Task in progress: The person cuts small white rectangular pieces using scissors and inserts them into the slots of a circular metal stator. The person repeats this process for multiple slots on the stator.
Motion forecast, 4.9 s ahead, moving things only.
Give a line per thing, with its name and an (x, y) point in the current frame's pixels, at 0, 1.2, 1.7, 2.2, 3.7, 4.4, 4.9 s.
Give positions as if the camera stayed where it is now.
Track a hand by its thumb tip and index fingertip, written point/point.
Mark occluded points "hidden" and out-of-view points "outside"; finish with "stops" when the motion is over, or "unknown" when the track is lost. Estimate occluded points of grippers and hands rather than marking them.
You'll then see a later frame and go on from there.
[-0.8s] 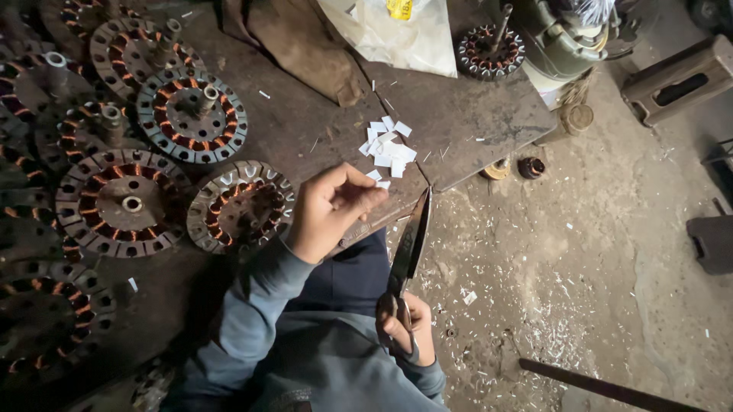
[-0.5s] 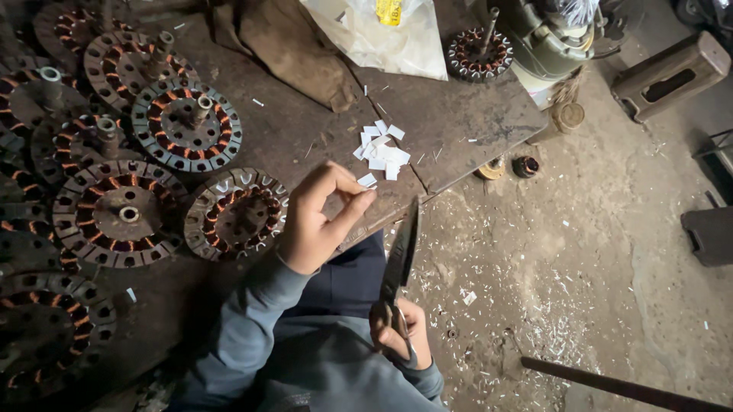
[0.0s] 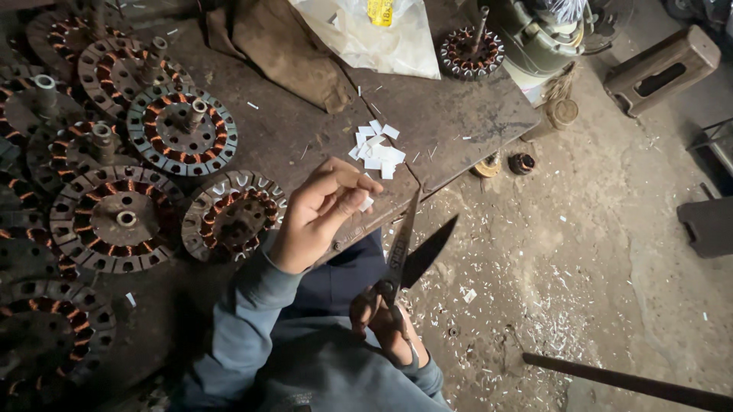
large metal scissors: (393, 282) (374, 267) (377, 270) (382, 265) (382, 257) stops
small white paper piece: (365, 203) (376, 212) (378, 211) (377, 209) (366, 210) (359, 227) (371, 222)
left hand: (361, 196)/(370, 190) (374, 221)/(379, 197) (380, 222)/(379, 201) (375, 213)/(371, 200) (361, 224)/(363, 201) (358, 241)/(362, 216) (368, 238)/(367, 212)
right hand: (390, 331)/(363, 318) (345, 314)/(362, 305) (346, 312)/(369, 316) (359, 292)/(366, 290) (359, 282)/(378, 280) (357, 285)/(375, 275) (362, 279)/(376, 284)

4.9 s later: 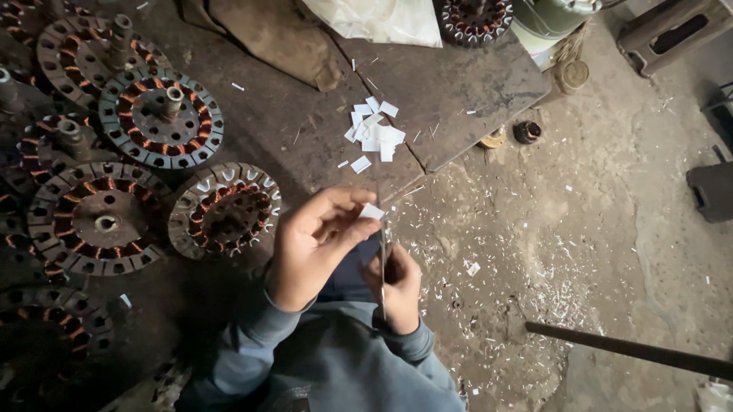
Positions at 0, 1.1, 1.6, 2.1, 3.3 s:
large metal scissors: (381, 243) (310, 164) stops
small white paper piece: (371, 212) (332, 233) (301, 241) (301, 255) hidden
round stator with copper windings and some white inserts: (225, 213) (225, 213) (225, 213) (225, 213) (244, 237)
left hand: (368, 229)/(367, 201) (321, 241)/(318, 237) (292, 255)/(290, 252) (300, 272)/(296, 276) (247, 272)/(217, 228)
right hand: (363, 266)/(378, 270) (344, 238)/(343, 229) (320, 248)/(316, 238) (317, 260)/(308, 249) (244, 240)/(233, 224)

